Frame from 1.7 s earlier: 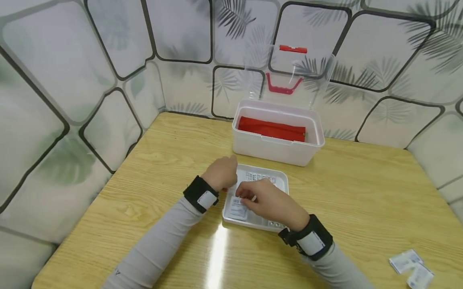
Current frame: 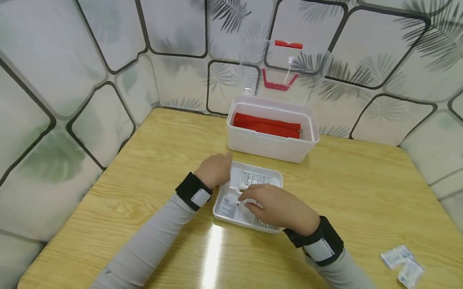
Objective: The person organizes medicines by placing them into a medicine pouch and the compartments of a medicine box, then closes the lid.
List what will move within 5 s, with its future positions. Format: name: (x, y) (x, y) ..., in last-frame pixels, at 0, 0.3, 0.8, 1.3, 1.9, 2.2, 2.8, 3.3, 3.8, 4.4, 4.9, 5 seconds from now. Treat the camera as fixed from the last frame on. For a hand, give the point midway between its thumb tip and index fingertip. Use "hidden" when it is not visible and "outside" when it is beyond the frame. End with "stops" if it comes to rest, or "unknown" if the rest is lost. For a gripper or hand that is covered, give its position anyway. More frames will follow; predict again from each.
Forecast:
white and blue medicine packet: (396, 257) (396, 257) (396, 257) (396, 257) (397, 256) (399, 254) (398, 243) (355, 212) (273, 208) (252, 213) (251, 215) (251, 216)
right hand: (243, 204) (252, 200) (311, 210) (386, 238) (393, 249) (392, 246) (396, 235) (348, 206) (274, 200) (248, 202) (249, 204) (249, 207)

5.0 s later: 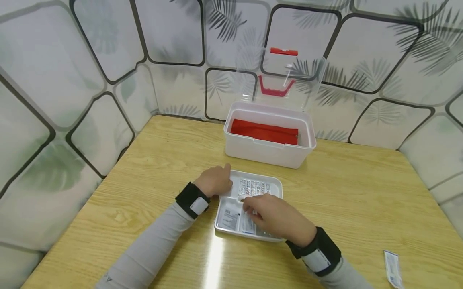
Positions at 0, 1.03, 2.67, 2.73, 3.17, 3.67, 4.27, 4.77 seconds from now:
white and blue medicine packet: (393, 269) (393, 269) (393, 269) (393, 269) (397, 271) (389, 267) (347, 241) (289, 223)
right hand: (246, 213) (331, 220) (401, 261) (399, 259) (392, 268) (389, 258) (351, 232) (296, 216)

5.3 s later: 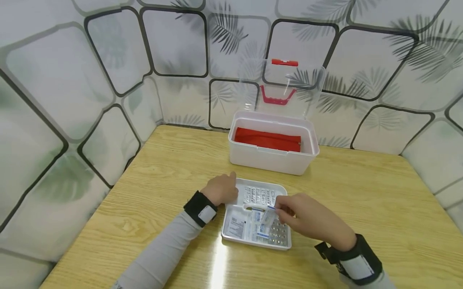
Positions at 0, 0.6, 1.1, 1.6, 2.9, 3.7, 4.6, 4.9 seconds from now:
small white medicine sachet: (236, 226) (236, 226) (236, 226) (236, 226) (236, 226) (252, 179) (276, 136) (274, 141)
white and blue medicine packet: (267, 222) (255, 224) (253, 227) (253, 227) (253, 227) (262, 161) (276, 124) (273, 129)
white compartment tray: (257, 213) (257, 213) (257, 213) (257, 213) hidden (261, 157) (267, 124) (262, 128)
right hand: (277, 216) (264, 218) (278, 200) (293, 179) (314, 163) (312, 158) stops

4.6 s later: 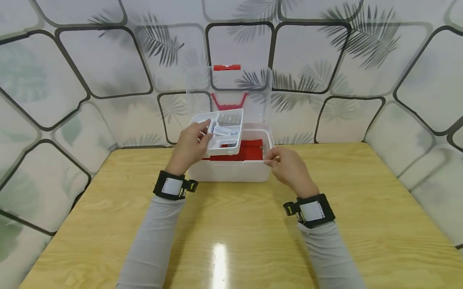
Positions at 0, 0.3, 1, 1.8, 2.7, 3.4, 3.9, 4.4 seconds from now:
small white medicine sachet: (228, 144) (227, 149) (228, 153) (228, 153) (229, 163) (224, 176) (222, 185) (220, 190)
white and blue medicine packet: (226, 131) (226, 137) (226, 142) (226, 142) (226, 149) (221, 162) (220, 170) (217, 173)
white compartment tray: (216, 132) (213, 138) (213, 141) (210, 142) (209, 151) (200, 163) (196, 170) (186, 180)
white medicine box with clear lid: (230, 153) (230, 153) (230, 153) (230, 153) (227, 162) (223, 174) (223, 182) (222, 181)
left hand: (210, 128) (212, 132) (213, 137) (179, 125) (185, 134) (185, 135) (186, 143) (186, 145)

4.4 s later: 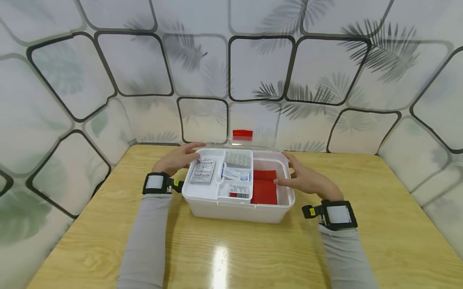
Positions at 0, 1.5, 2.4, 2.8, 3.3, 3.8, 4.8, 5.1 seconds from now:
left hand: (204, 150) (191, 143) (186, 152) (190, 172) (221, 182) (221, 181) (224, 188) (222, 189)
right hand: (278, 165) (282, 156) (280, 158) (280, 162) (281, 163) (280, 163) (286, 165) (286, 163)

